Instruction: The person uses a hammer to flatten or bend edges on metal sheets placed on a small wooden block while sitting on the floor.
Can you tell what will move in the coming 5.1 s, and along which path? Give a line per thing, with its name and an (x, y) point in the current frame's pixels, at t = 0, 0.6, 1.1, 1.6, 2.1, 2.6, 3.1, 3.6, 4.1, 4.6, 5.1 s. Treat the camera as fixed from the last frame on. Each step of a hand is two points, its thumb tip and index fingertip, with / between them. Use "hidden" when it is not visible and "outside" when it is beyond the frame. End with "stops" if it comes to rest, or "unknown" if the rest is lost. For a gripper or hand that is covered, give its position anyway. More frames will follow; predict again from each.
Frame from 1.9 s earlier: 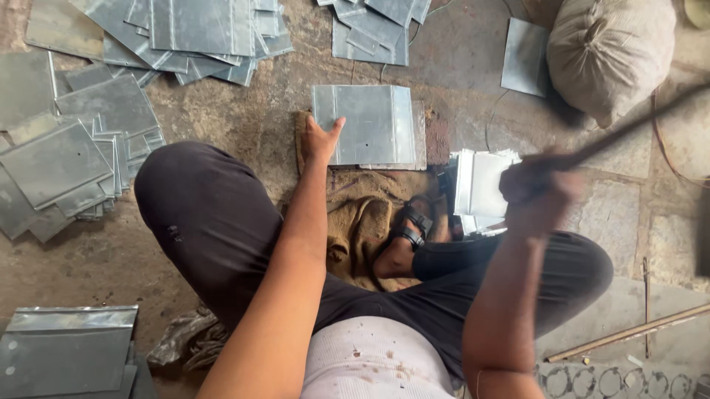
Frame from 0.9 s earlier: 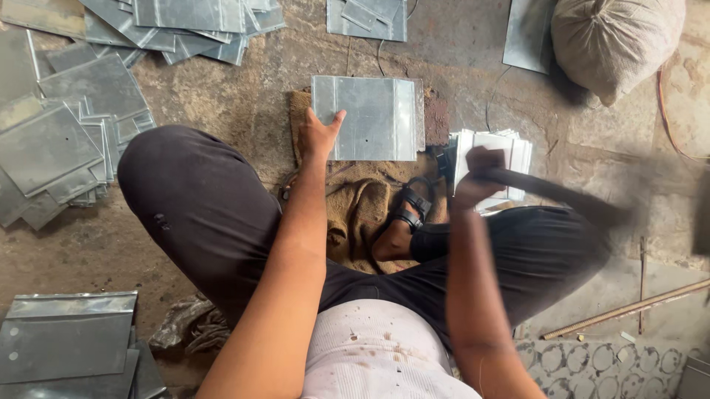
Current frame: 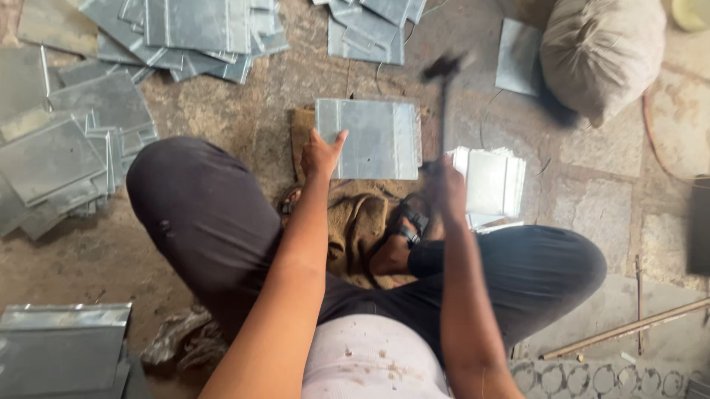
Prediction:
hammer: (445, 111) (432, 108) (440, 109) (420, 134) (430, 132) (419, 146) (408, 144) (416, 137) (418, 152) (395, 162) (428, 150)
ridged metal sheet with small hole: (366, 139) (364, 133) (368, 125) (365, 109) (364, 104) (360, 101) (376, 103) (385, 114) (387, 113) (384, 112) (356, 101)
left hand: (347, 127)/(313, 125) (344, 126)/(310, 125) (347, 117)/(314, 118) (346, 105)/(320, 113) (341, 95)/(315, 104) (341, 95)/(312, 97) (335, 102)/(327, 111) (341, 112)/(334, 103) (340, 113)/(335, 104) (335, 113)/(331, 106) (318, 95)/(301, 98)
right hand: (450, 152)/(435, 170) (438, 148)/(428, 168) (433, 160)/(421, 175) (423, 166)/(419, 177) (425, 178)/(418, 196) (418, 183)/(410, 200) (407, 179)/(401, 195) (413, 189)/(403, 201) (410, 198)/(402, 208) (396, 198)/(395, 212) (418, 184)/(410, 197)

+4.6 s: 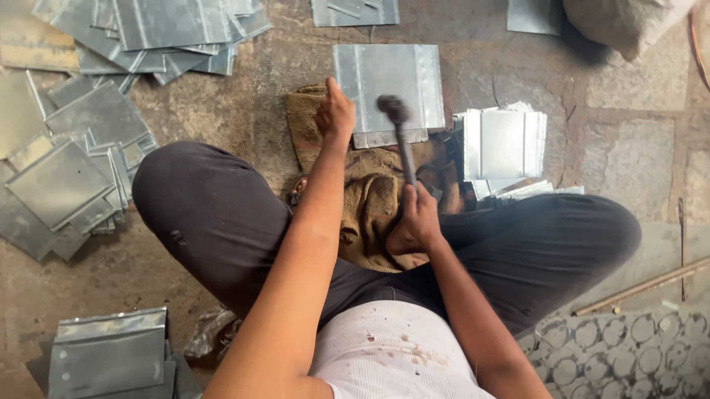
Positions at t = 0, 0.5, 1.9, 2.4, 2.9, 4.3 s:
hammer: (402, 144) (436, 128) (398, 128) stops
ridged metal sheet with small hole: (388, 88) (356, 81) outside stops
ridged metal sheet with yellowish tint: hidden hidden (645, 286) (645, 286) (596, 236) outside
left hand: (337, 95)/(332, 86) (316, 79)/(299, 84) (242, 76)/(226, 78) (292, 77)/(287, 78) (298, 112)/(287, 108) (297, 100)/(279, 92)
right hand: (406, 182)/(407, 197) (429, 165)/(423, 178) (407, 149)/(421, 144) (635, 249)/(654, 251) (522, 224)/(561, 220) outside

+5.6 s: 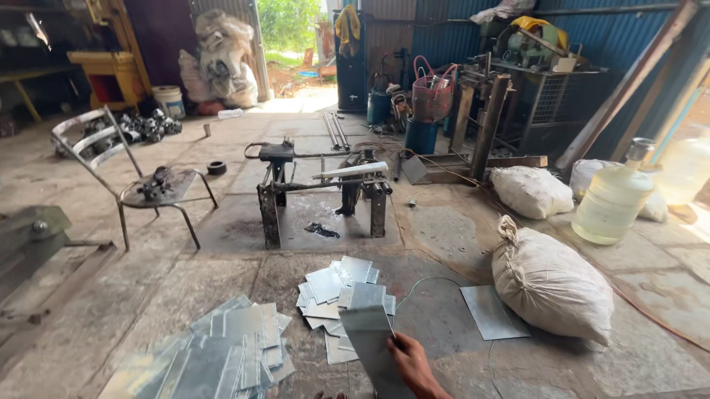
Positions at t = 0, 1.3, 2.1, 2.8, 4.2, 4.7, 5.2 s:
ridged metal sheet with yellowish tint: (375, 349) outside outside outside outside stops
right hand: (392, 343)/(389, 340) outside outside outside outside outside outside

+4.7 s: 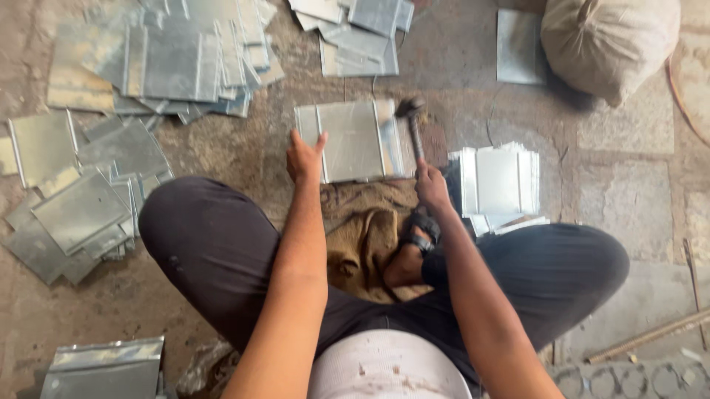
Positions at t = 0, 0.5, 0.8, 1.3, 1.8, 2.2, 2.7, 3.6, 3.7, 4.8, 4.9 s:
hammer: (415, 135) (417, 135) (410, 188) (408, 175) (396, 178) (389, 180) (580, 293) (486, 189) (414, 170) (598, 173) (607, 218)
ridged metal sheet with yellowish tint: (348, 141) (351, 141) (357, 140) (352, 135) (353, 126) (355, 129) (361, 131) (361, 133) (360, 128) (358, 136) (358, 135)
left hand: (327, 134)/(295, 131) (331, 136)/(300, 136) (332, 132)/(305, 129) (332, 145)/(319, 141) (334, 137)/(307, 134) (339, 141)/(305, 134) (342, 139)/(314, 133) (340, 141)/(314, 135) (341, 140)/(314, 132) (336, 145)/(311, 137) (336, 144)/(311, 136)
right hand: (426, 156)/(420, 174) (420, 160)/(418, 179) (401, 212)/(405, 221) (399, 202)/(403, 212) (388, 204)/(396, 224) (390, 215)/(394, 225) (486, 199)/(486, 209) (455, 202)/(440, 201) (418, 198)/(412, 218) (537, 203)/(506, 195) (539, 222)/(507, 198)

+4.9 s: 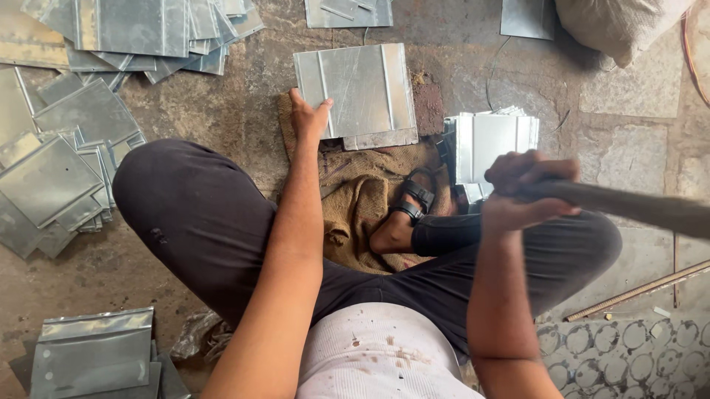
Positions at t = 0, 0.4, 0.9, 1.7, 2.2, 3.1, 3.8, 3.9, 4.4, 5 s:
hammer: (632, 205) (420, 122) (464, 149) (405, 127) (671, 224) (456, 134) (489, 154) (401, 128) (658, 234) (656, 161)
ridged metal sheet with yellowish tint: (354, 91) (352, 93) (356, 93) (355, 86) (357, 92) (363, 102) (364, 107) (359, 107) (363, 109) (364, 111)
right hand: (555, 205)/(521, 175) (430, 166)/(420, 184) (447, 177)/(438, 176) (422, 160)/(413, 177) (626, 216)/(598, 174) (448, 164)/(438, 163) (457, 167)/(458, 154) (416, 161)/(419, 162) (590, 210)/(572, 165) (594, 186)/(561, 142)

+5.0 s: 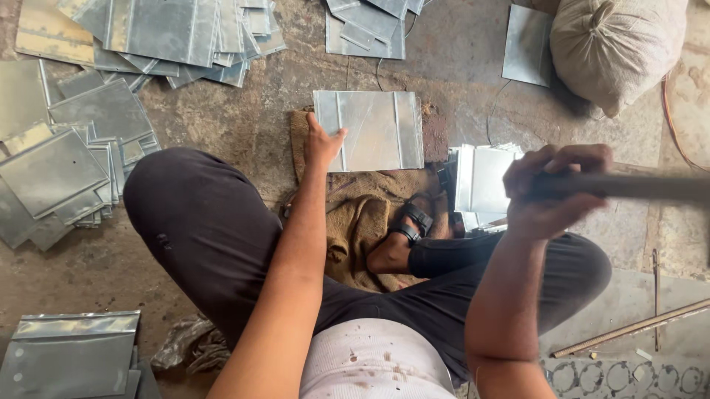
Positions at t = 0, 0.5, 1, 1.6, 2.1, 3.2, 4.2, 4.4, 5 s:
hammer: (638, 186) (430, 118) (487, 162) (632, 229) (498, 107) (627, 154) (486, 131) (425, 126) (416, 129)
right hand: (586, 205)/(556, 166) (439, 168)/(429, 181) (464, 181)/(457, 167) (581, 217)/(561, 184) (482, 168)/(465, 177) (583, 176)/(553, 154) (455, 158)/(456, 152) (429, 164)/(420, 176) (425, 160)/(417, 173)

